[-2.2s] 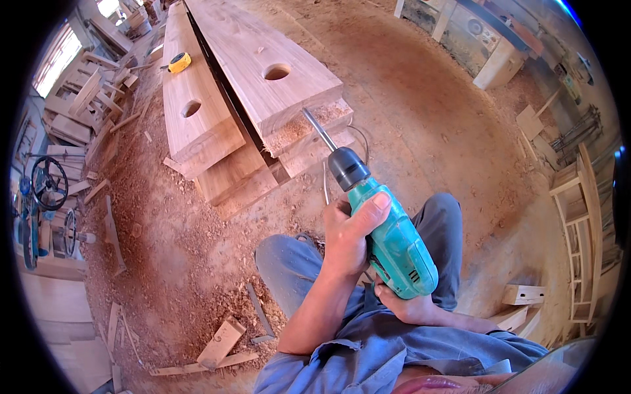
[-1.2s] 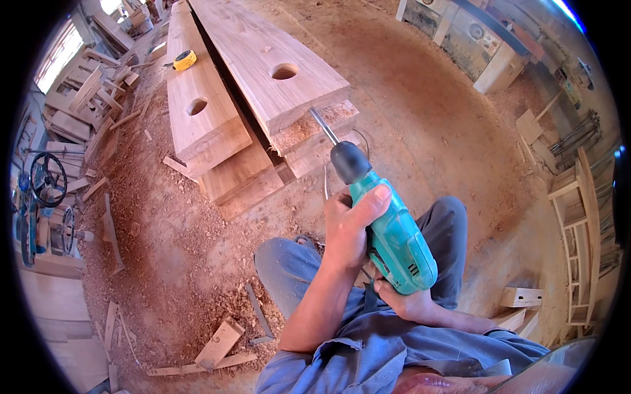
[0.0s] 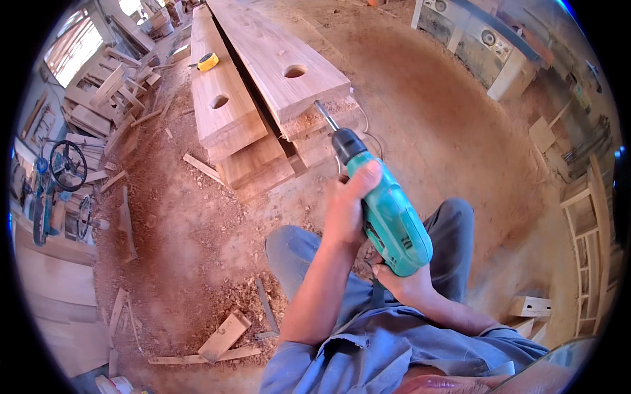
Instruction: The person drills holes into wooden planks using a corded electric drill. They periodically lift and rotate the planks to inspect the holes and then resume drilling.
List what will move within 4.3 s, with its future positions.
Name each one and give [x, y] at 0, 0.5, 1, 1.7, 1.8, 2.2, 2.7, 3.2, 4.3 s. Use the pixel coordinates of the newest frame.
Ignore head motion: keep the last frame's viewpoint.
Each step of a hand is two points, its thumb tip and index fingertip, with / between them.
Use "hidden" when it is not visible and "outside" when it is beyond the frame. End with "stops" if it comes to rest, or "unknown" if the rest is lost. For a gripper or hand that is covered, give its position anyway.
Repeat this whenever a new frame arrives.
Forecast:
teal corded electric drill: [387, 209] [378, 204] [366, 180] [394, 229] [406, 236] [438, 185] [455, 176] [464, 188] [432, 235]
long wooden plank with round hole: [275, 51] [275, 51] [275, 51] [275, 51] [275, 51] [312, 34] [299, 40] [296, 56] [296, 56]
left hand: [370, 166]/[380, 174] [362, 155]/[376, 166] [348, 136]/[361, 145] [385, 190]/[390, 195] [405, 204]/[403, 202] [306, 63]/[291, 66] [279, 75]/[276, 72] [374, 141]/[362, 118] [434, 208]/[422, 195]
right hand: [377, 269]/[379, 256] [369, 260]/[373, 246] [361, 242]/[364, 222] [378, 279]/[380, 257] [381, 289]/[384, 265] [430, 236]/[431, 202] [454, 218]/[445, 193] [464, 237]/[452, 212] [422, 291]/[422, 266]

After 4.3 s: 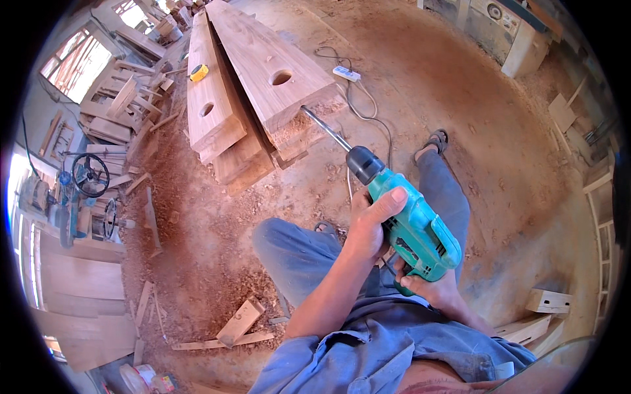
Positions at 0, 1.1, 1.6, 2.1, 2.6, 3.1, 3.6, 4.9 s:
teal corded electric drill: [409, 221] [380, 209] [374, 209] [383, 205] [371, 193] [382, 221] [370, 202] [372, 195]
left hand: [400, 192]/[400, 178] [360, 167]/[375, 167] [351, 162]/[366, 164] [367, 164]/[376, 168] [357, 152]/[367, 158] [359, 172]/[372, 170] [343, 157]/[361, 159] [347, 144]/[359, 151]
right hand: [402, 280]/[403, 253] [363, 267]/[366, 250] [358, 265]/[357, 256] [366, 268]/[371, 237] [358, 259]/[361, 233] [360, 266]/[361, 254] [355, 259]/[357, 244] [356, 255]/[355, 238]

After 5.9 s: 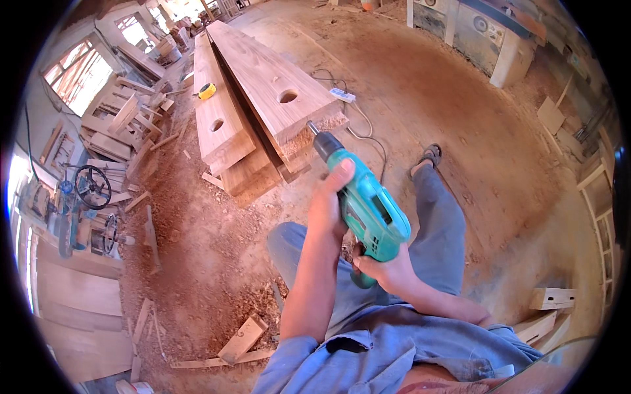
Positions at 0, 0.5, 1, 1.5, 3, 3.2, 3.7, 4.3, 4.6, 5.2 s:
teal corded electric drill: [367, 205] [376, 206] [398, 225] [378, 204] [382, 201] [403, 227] [399, 224] [384, 207] [380, 207] [371, 208]
left hand: [346, 164]/[357, 165] [352, 164]/[366, 168] [369, 179]/[379, 180] [359, 167]/[372, 171] [358, 162]/[372, 168] [380, 185]/[390, 187] [374, 182]/[384, 186] [363, 165]/[375, 172] [359, 166]/[370, 172] [353, 166]/[365, 171]
right hand: [357, 261]/[358, 247] [369, 266]/[370, 255] [382, 275]/[383, 256] [374, 260]/[375, 252] [376, 260]/[375, 234] [392, 281]/[391, 256] [382, 276]/[382, 249] [372, 264]/[374, 238] [369, 263]/[370, 244] [362, 265]/[363, 243]

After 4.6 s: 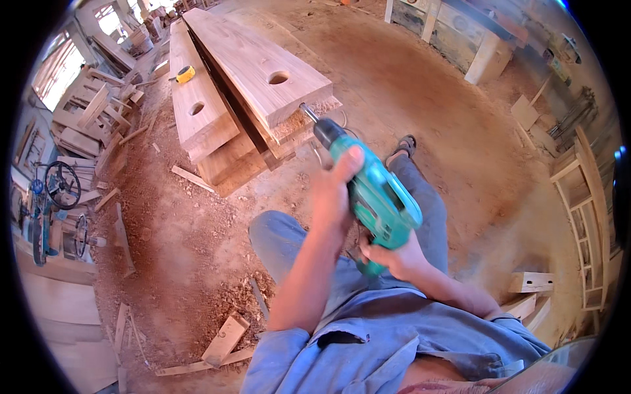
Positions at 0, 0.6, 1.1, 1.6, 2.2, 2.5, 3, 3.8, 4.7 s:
teal corded electric drill: [375, 192] [366, 194] [380, 204] [369, 185] [373, 197] [378, 194] [381, 198] [397, 216] [373, 192]
left hand: [355, 150]/[363, 157] [349, 149]/[357, 156] [363, 158]/[364, 164] [361, 144]/[363, 156] [359, 153]/[361, 159] [369, 160]/[367, 162] [358, 153]/[364, 161] [381, 171]/[376, 176] [360, 148]/[363, 156]
right hand: [365, 250]/[363, 231] [357, 253]/[355, 230] [368, 262]/[364, 237] [362, 248]/[356, 223] [357, 259]/[354, 241] [368, 258]/[366, 244] [368, 258]/[364, 234] [380, 272]/[374, 246] [365, 249]/[361, 227]

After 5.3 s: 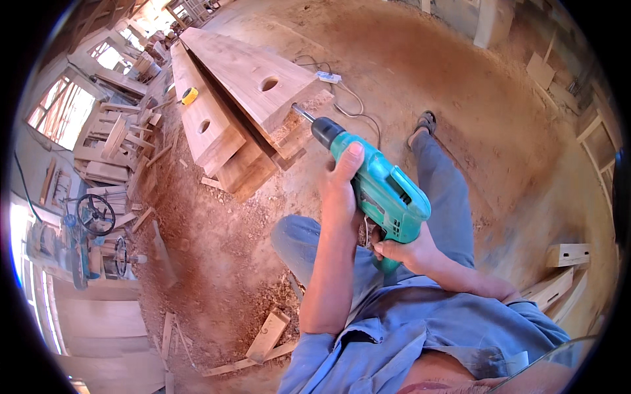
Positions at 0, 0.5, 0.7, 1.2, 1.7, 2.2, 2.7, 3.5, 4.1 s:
teal corded electric drill: [381, 187] [368, 180] [373, 185] [377, 190] [364, 171] [416, 210] [437, 153] [419, 128] [419, 128]
long wooden plank with round hole: [248, 68] [248, 68] [248, 68] [248, 68] [248, 68] [248, 68] [248, 68] [255, 66] [237, 55]
left hand: [351, 144]/[361, 148] [341, 141]/[351, 142] [349, 151]/[354, 152] [351, 155]/[356, 151] [323, 132]/[346, 134] [409, 182]/[405, 177] [287, 106]/[284, 108] [239, 91]/[235, 83] [236, 81]/[232, 78]
right hand: [376, 247]/[372, 222] [366, 239]/[363, 217] [368, 242]/[368, 224] [375, 244]/[374, 228] [367, 231]/[367, 225] [406, 263]/[402, 242] [445, 213]/[426, 176] [431, 171]/[410, 143] [433, 171]/[410, 151]

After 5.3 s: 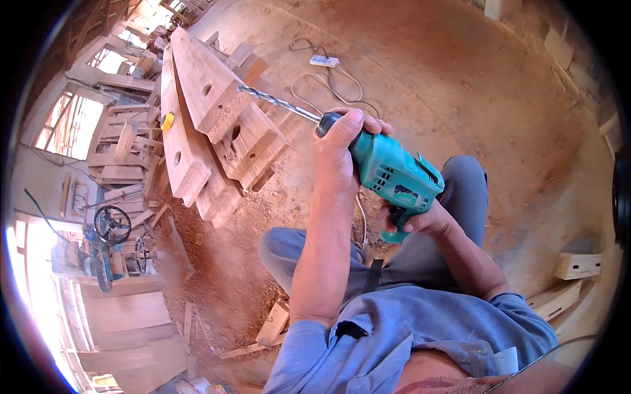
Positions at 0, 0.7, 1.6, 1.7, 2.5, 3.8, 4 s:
teal corded electric drill: [392, 171] [379, 237] [386, 271] [386, 270] [379, 264] stops
left hand: [354, 112]/[361, 117] [352, 182]/[358, 183] [367, 254]/[378, 209] [367, 253]/[376, 209] [337, 211]/[336, 191] [363, 244]/[353, 198] [363, 243]/[362, 201]
right hand: [408, 232]/[383, 195] [382, 284]/[366, 255] [379, 266]/[366, 246] [376, 265]/[365, 245] [363, 260]/[365, 250] stops

